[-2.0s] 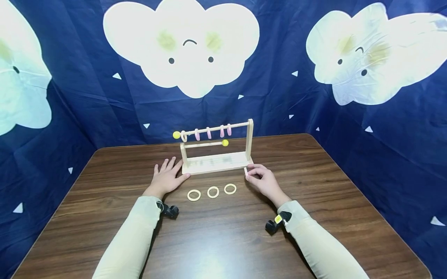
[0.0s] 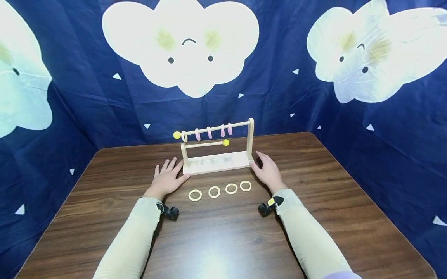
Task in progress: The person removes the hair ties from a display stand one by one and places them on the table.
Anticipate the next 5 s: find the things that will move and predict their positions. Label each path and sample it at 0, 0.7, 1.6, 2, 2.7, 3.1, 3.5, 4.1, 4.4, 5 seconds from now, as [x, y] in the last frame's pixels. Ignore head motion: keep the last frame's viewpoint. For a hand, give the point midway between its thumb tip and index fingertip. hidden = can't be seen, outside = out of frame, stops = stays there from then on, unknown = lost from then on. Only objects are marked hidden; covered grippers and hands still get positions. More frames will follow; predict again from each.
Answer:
pale peach hair tie: [184, 136] [184, 136] [185, 136] [181, 136] [177, 135] [168, 133] [164, 134] [169, 150] [174, 160] [188, 186]

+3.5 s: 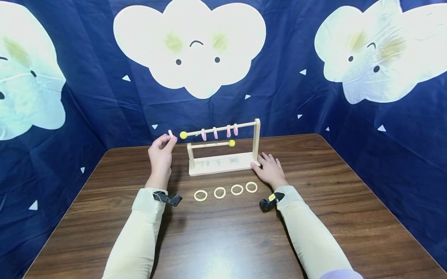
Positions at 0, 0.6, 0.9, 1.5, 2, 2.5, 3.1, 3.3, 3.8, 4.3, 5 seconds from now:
pale peach hair tie: [170, 134] [176, 150] [180, 159] [194, 186] [201, 202] [203, 210] stops
left hand: [168, 138] [171, 156] [176, 167] [187, 193] [194, 211] [197, 219] [198, 220] [199, 215] [198, 163] [197, 144] [199, 139]

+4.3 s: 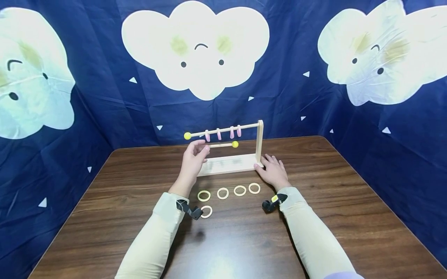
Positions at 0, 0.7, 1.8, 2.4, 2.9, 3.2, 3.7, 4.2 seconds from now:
pink hair tie: [207, 136] [208, 137] [194, 136] [188, 136] [186, 137] [185, 135] [177, 135] [178, 139]
left hand: [200, 145] [203, 140] [190, 139] [182, 140] [176, 138] [175, 137] [172, 138] [173, 144]

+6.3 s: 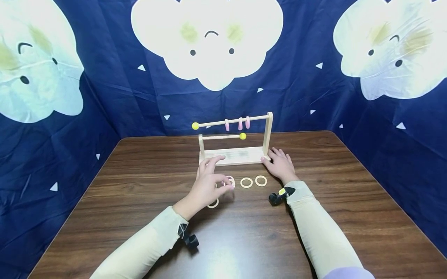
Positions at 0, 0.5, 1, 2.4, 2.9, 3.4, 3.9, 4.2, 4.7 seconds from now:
pink hair tie: [230, 183] [235, 195] [233, 200] stops
pink hair tie: [227, 125] [227, 125] [227, 125] [227, 125] [227, 125] [228, 124] [219, 124] [214, 124] [207, 125]
left hand: [225, 189] [229, 202] [230, 208] [220, 137] [223, 128] [223, 128] [214, 127] [210, 126] [202, 127]

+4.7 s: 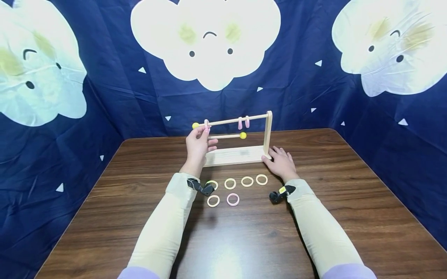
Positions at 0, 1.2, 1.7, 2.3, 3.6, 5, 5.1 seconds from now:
pink hair tie: [207, 125] [195, 127] [189, 124] [187, 125] [227, 157] [252, 196] [252, 196]
left hand: [202, 127] [186, 130] [184, 127] [183, 129] [222, 163] [246, 202] [246, 202]

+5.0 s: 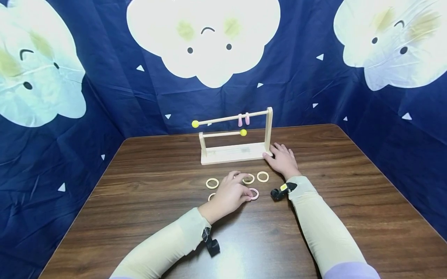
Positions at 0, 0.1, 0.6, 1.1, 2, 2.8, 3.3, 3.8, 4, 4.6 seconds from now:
pink hair tie: [240, 120] [240, 120] [240, 120] [240, 120] [241, 120] [237, 118] [226, 119] [211, 121] [205, 121] [197, 123]
left hand: [247, 199] [247, 200] [248, 191] [235, 141] [238, 124] [233, 123] [221, 122] [206, 123] [201, 123] [193, 126]

